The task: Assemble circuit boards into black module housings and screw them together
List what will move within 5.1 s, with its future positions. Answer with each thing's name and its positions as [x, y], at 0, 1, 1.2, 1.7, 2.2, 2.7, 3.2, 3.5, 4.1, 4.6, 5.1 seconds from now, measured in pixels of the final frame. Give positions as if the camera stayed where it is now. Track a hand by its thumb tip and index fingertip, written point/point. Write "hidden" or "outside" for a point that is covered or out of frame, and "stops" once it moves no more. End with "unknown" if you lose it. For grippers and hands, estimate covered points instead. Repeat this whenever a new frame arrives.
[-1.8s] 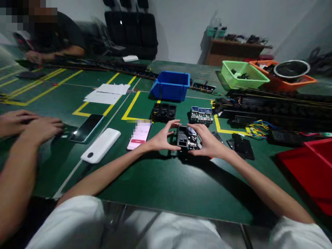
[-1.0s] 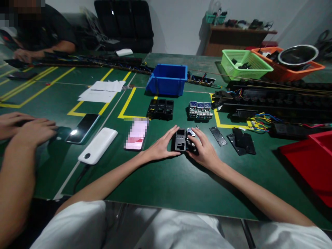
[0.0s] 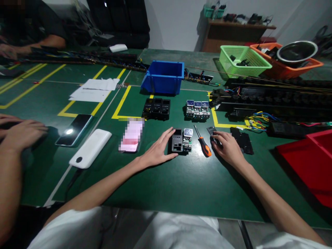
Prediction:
black smartphone: [131, 136] [131, 129] [127, 127] [122, 129] stops
orange-handled screwdriver: [204, 145] [204, 145] [204, 145] [204, 145] [211, 154] [209, 150] [214, 143] stops
left hand: [177, 156]/[176, 131] [139, 130]/[131, 116] [135, 127]/[127, 115] [175, 147]/[174, 128] [182, 154]/[178, 126] [183, 154]/[179, 128] [182, 154]/[178, 129] [182, 155]/[178, 128] [183, 153]/[178, 127] stops
right hand: [214, 143]/[210, 137] [214, 144]/[210, 137] [214, 144]/[210, 137] [196, 162]/[193, 149] [186, 147]/[192, 129] [185, 144]/[190, 129] [184, 145]/[189, 127] [182, 156]/[186, 130] [182, 155]/[186, 129] stops

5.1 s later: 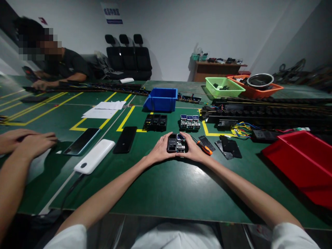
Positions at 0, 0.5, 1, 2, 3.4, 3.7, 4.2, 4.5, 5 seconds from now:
left hand: [178, 155]/[173, 133] [178, 156]/[172, 134] [178, 158]/[172, 134] [176, 155]/[168, 132] [168, 141]/[172, 140] [170, 143]/[175, 143] [173, 145]/[174, 140] [171, 144]/[174, 140] [174, 148]/[175, 140]

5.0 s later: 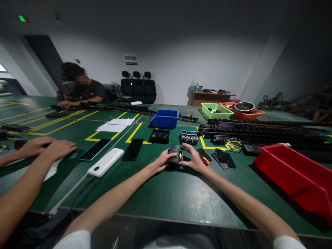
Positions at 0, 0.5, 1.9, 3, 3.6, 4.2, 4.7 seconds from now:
black module housing: [174, 154] [173, 154] [175, 153] [174, 149] stops
green circuit board with display: [181, 154] [180, 154] [182, 152] [183, 148] stops
left hand: [176, 154]/[177, 149] [176, 153]/[176, 148] [174, 149]/[176, 146] [173, 143]/[176, 143] stops
right hand: [180, 164]/[183, 145] [181, 163]/[182, 144] [183, 160]/[184, 143] [185, 156]/[186, 140] stops

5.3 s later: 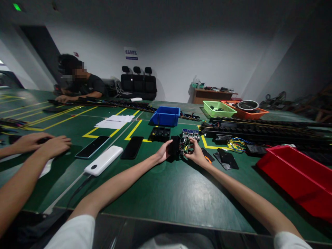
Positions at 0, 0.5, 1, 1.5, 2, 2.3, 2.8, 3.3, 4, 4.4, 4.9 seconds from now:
left hand: [173, 141]/[179, 142] [174, 141]/[179, 143] [173, 141]/[179, 143] [172, 140]/[179, 142] [172, 140]/[179, 142] [173, 140]/[179, 142] [173, 140]/[180, 143] [172, 140]/[179, 142] [176, 142]/[178, 141] [176, 142]/[179, 142] [179, 147]/[180, 142]

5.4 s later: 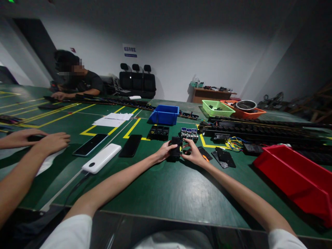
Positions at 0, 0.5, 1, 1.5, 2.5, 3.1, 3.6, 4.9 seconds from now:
left hand: [177, 145]/[178, 141] [177, 145]/[177, 141] [177, 145]/[178, 141] [176, 144]/[178, 141] [177, 144]/[178, 139] [181, 150]/[181, 140] [183, 154]/[182, 143] [179, 151]/[177, 141]
right hand: [182, 155]/[183, 139] [182, 155]/[183, 139] [183, 155]/[184, 140] [183, 154]/[185, 140] [181, 156]/[184, 140] [182, 153]/[187, 139] [182, 154]/[186, 139] [183, 154]/[177, 148]

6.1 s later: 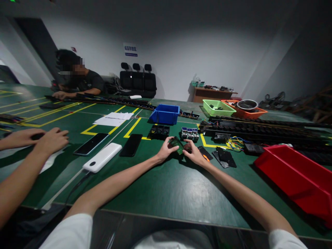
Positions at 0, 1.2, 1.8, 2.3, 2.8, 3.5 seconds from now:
right hand: [184, 151]/[184, 141] [187, 145]/[186, 139] stops

